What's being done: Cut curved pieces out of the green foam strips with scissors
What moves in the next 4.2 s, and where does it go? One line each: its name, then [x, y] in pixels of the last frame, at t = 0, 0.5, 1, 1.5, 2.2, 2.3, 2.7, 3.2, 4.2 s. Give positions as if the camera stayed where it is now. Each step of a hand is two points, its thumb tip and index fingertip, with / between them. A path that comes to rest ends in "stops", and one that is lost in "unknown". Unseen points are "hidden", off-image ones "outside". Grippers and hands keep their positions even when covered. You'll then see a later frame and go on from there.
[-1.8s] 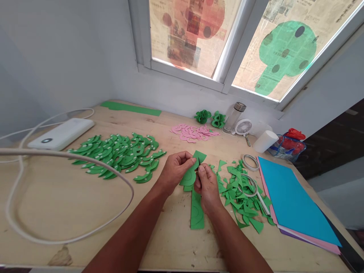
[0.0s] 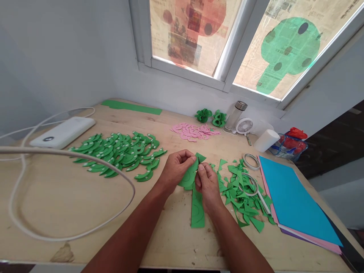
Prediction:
small dark scissors: [198, 166] [199, 166] [198, 166] [199, 166] [201, 166] [201, 166] [204, 167] [219, 163] [206, 168]
curved green foam piece: [191, 172] [190, 173] [189, 174] [189, 174] [189, 172] [190, 169] [191, 163] [200, 161] [199, 153]
left hand: [198, 158]/[195, 163] [199, 159]/[196, 163] [199, 159]/[195, 164] [200, 161]/[195, 165] [197, 157]/[194, 161] [195, 154]/[191, 158] [190, 151]/[186, 153] [199, 160]/[193, 162] [197, 156]/[190, 157]
right hand: [199, 164]/[199, 174] [199, 164]/[199, 173] [199, 164]/[199, 174] [200, 164]/[198, 173] [202, 163]/[199, 171] [200, 164]/[197, 169] [195, 169]/[199, 173] [209, 161]/[212, 165] [209, 161]/[200, 168]

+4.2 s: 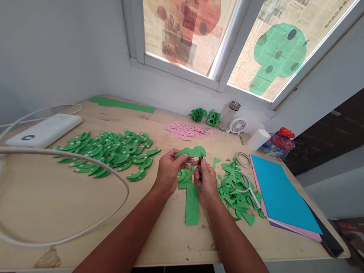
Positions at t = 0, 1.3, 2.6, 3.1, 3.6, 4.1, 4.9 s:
left hand: [191, 155]/[185, 156] [192, 156]/[186, 157] [190, 154]/[184, 156] [189, 154]/[183, 154] [196, 157]/[194, 160] stops
right hand: [203, 159]/[195, 167] [205, 158]/[196, 166] [202, 159]/[195, 168] [201, 159]/[193, 169] [199, 160]/[192, 172] stops

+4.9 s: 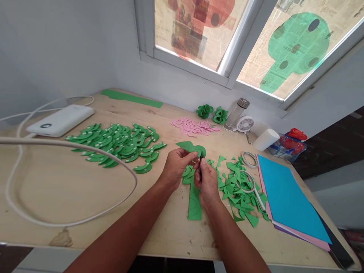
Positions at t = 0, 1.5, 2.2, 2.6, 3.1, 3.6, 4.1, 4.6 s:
left hand: [200, 153]/[197, 156] [199, 154]/[196, 157] [200, 154]/[197, 157] [199, 154]/[196, 156] [199, 154]/[195, 156] [197, 152]/[189, 156] [200, 153]/[193, 158] [199, 153]/[192, 159]

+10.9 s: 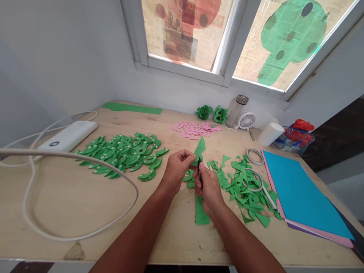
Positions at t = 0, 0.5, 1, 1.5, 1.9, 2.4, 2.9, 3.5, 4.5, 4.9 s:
curved green foam piece: [200, 150] [201, 151] [201, 152] [203, 153] [203, 152] [203, 153] [204, 154] [206, 155] stops

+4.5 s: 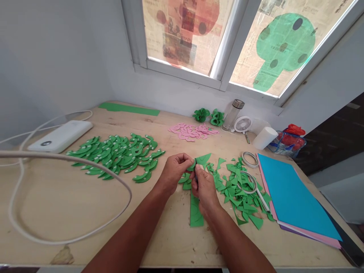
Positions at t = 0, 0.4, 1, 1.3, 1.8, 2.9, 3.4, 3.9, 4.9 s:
small dark scissors: [195, 171] [198, 168] [224, 160] [229, 158] [224, 160] [214, 163] [222, 155] [200, 166] [201, 169]
curved green foam piece: [202, 160] [203, 158] [204, 157] [213, 163] [207, 165] [195, 157] [198, 149] [199, 148] [202, 153]
left hand: [195, 161]/[193, 167] [198, 160]/[195, 162] [201, 162]/[197, 157] [209, 169]/[210, 168] [206, 167]/[208, 168] [199, 160]/[196, 160] [194, 154]/[188, 156] [193, 156]/[188, 157] [197, 159]/[191, 161]
right hand: [196, 163]/[191, 178] [199, 161]/[193, 176] [216, 157]/[213, 160] [220, 156]/[222, 164] [212, 160]/[210, 160] [203, 165]/[206, 169] [218, 156]/[212, 159] [200, 162]/[195, 173] [199, 162]/[194, 173]

